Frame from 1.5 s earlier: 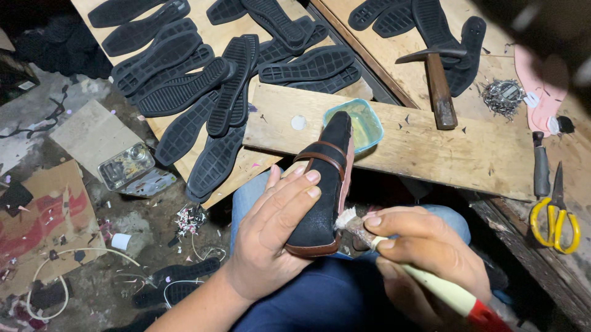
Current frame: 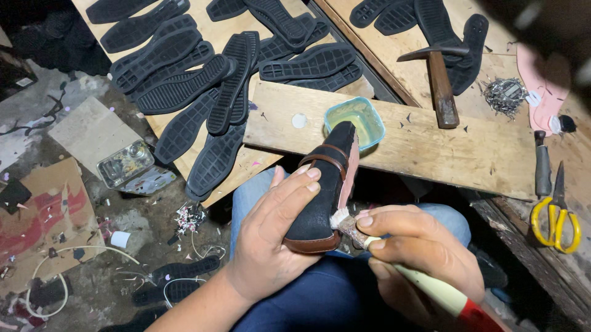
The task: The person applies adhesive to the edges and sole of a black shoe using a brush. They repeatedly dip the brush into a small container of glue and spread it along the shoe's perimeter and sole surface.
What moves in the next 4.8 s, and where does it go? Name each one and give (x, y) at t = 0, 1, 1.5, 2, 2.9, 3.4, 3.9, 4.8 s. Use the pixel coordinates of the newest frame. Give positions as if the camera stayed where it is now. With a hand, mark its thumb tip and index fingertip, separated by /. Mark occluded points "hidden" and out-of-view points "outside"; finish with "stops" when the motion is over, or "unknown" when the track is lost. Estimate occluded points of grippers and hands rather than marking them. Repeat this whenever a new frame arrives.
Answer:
black shoe with brown strap and pink underside: (325, 189) (316, 195) (248, 187) (241, 219) (276, 195) (251, 186) (163, 193) (201, 204)
cream brush with red handle tip: (417, 275) (420, 307) (582, 242) (437, 205) (330, 244) (315, 306) (448, 311) (460, 304)
left hand: (335, 241)/(314, 186) (326, 251)/(300, 197) (142, 156)/(181, 131) (202, 170)/(261, 163) (257, 170)/(276, 145) (223, 157)/(239, 150) (149, 171)/(183, 156) (161, 176)/(233, 179)
right hand: (371, 253)/(379, 245) (372, 282)/(381, 276) (570, 248)/(562, 235) (406, 212)/(410, 186) (306, 249)/(302, 234) (295, 302)/(285, 293) (476, 324)/(435, 296) (448, 330)/(427, 282)

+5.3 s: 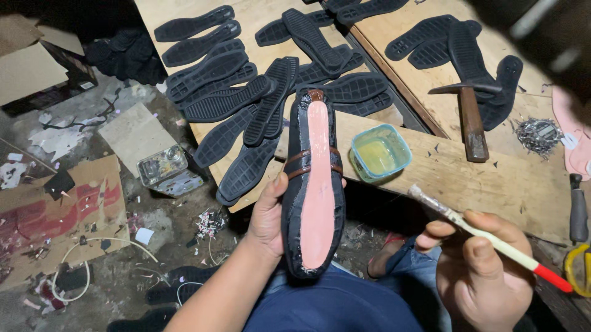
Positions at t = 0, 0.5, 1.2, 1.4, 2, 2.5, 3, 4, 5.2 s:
black shoe with brown strap and pink underside: (314, 183) (306, 190) (359, 213) (352, 199) (351, 183) (337, 184) (332, 178) (328, 183) (332, 189)
cream brush with red handle tip: (489, 239) (485, 186) (454, 193) (415, 219) (436, 194) (406, 228) (430, 237) (451, 209) (395, 243)
left hand: (278, 176)/(326, 160) (276, 163)/(327, 173) (348, 197)/(356, 165) (340, 182)/(357, 153) (332, 176)/(340, 138) (323, 169)/(314, 147) (311, 159)/(346, 149) (307, 164)/(348, 174) (314, 167)/(343, 161)
right hand: (479, 247)/(473, 223) (486, 179)/(477, 173) (432, 200)/(435, 189) (397, 227)/(399, 215) (420, 199)/(419, 194) (384, 229)/(387, 214) (407, 243)/(413, 227) (436, 211)/(443, 198) (372, 243)/(372, 230)

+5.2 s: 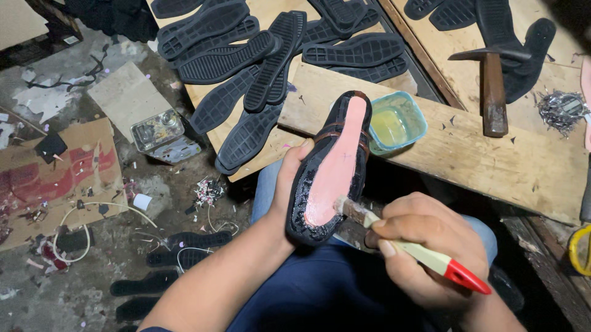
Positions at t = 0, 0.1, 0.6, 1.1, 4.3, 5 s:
black shoe with brown strap and pink underside: (331, 169) (332, 166) (317, 162) (329, 192) hidden hidden
cream brush with red handle tip: (412, 247) (409, 261) (533, 162) (466, 152) (514, 188) (537, 204)
left hand: (310, 140)/(346, 135) (309, 138)/(346, 139) (293, 137)/(341, 144) (309, 151)/(364, 213) (396, 198)/(390, 202) (393, 269)/(446, 269)
right hand: (381, 243)/(383, 228) (371, 251)/(372, 236) (514, 145)/(498, 153) (465, 149)/(472, 163) unknown

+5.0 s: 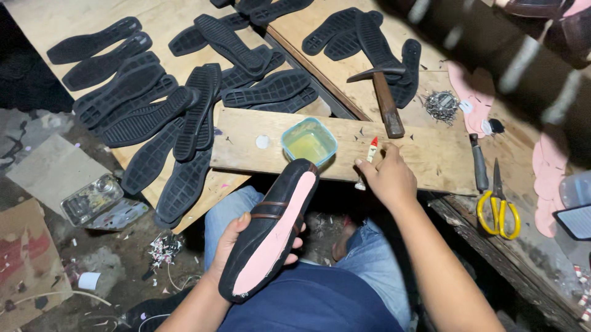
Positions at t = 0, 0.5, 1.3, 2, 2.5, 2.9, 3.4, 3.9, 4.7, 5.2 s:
black shoe with brown strap and pink underside: (271, 231) (243, 206) (243, 199) (245, 193) stops
cream brush with red handle tip: (368, 161) (317, 123) (340, 145) (330, 159) (322, 173) (323, 175) (330, 165) (327, 170) (324, 185) (315, 198)
left hand: (244, 214)/(294, 211) (216, 189)/(257, 188) (216, 185)/(261, 184) (225, 187)/(258, 175) (231, 182)/(259, 174) (231, 184)/(259, 173) (232, 184)/(258, 169) (234, 187)/(252, 166) (228, 183)/(259, 172) (228, 185)/(263, 180)
right hand: (362, 162)/(387, 145) (313, 130)/(318, 124) (326, 147)/(331, 137) (315, 165)/(318, 151) (307, 179)/(308, 166) (310, 181)/(310, 170) (317, 171)/(317, 158) (313, 179)/(312, 169) (305, 193)/(307, 178) (298, 200)/(301, 186)

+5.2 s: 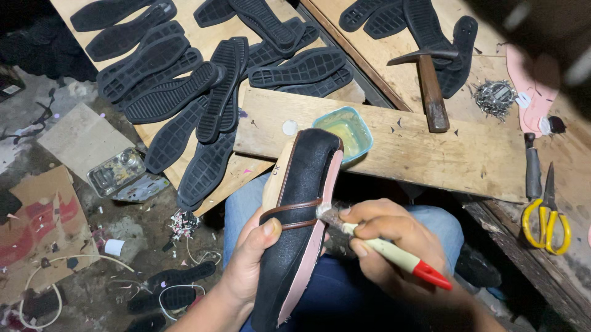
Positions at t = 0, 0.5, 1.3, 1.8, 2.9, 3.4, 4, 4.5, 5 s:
black shoe with brown strap and pink underside: (295, 225) (293, 222) (289, 213) (282, 206) (277, 197) (287, 200) (281, 200) (278, 203) (282, 210)
cream brush with red handle tip: (384, 247) (380, 245) (378, 240) (378, 249) (393, 247) (381, 214) (360, 236) (376, 221) (368, 233)
left hand: (272, 221)/(309, 206) (268, 216)/(305, 203) (268, 212)/(296, 192) (259, 212)/(293, 187) (255, 193)/(292, 175) (267, 194)/(300, 180) (262, 199)/(285, 178) (258, 200)/(290, 184) (263, 205)/(290, 190)
right hand: (358, 243)/(365, 228) (352, 242)/(359, 227) (352, 237)/(359, 223) (348, 241)/(355, 226) (362, 254)/(359, 241) (363, 227)/(356, 210) (331, 230)/(338, 212) (348, 230)/(347, 214) (339, 226)/(345, 210)

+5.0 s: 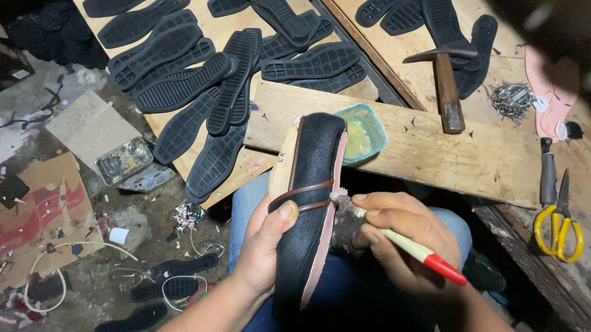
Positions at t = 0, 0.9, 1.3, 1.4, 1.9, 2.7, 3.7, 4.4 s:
black shoe with brown strap and pink underside: (306, 210) (275, 197) (289, 210) (302, 217) (306, 216) (295, 202) (298, 192) (306, 194)
cream brush with red handle tip: (398, 239) (363, 117) (411, 176) (427, 203) (423, 244) (398, 249) (404, 292) (415, 246)
left hand: (288, 204)/(313, 190) (245, 188)/(288, 172) (269, 214)/(293, 179) (286, 225)/(305, 183) (304, 241)/(299, 181) (287, 216)/(295, 170) (298, 211)/(295, 168) (309, 211)/(298, 162)
right hand: (366, 230)/(376, 213) (357, 126)/(362, 116) (394, 180)/(391, 170) (403, 206)/(403, 190) (393, 239)/(399, 221) (369, 247)/(371, 230) (371, 272)/(379, 259) (383, 244)/(388, 226)

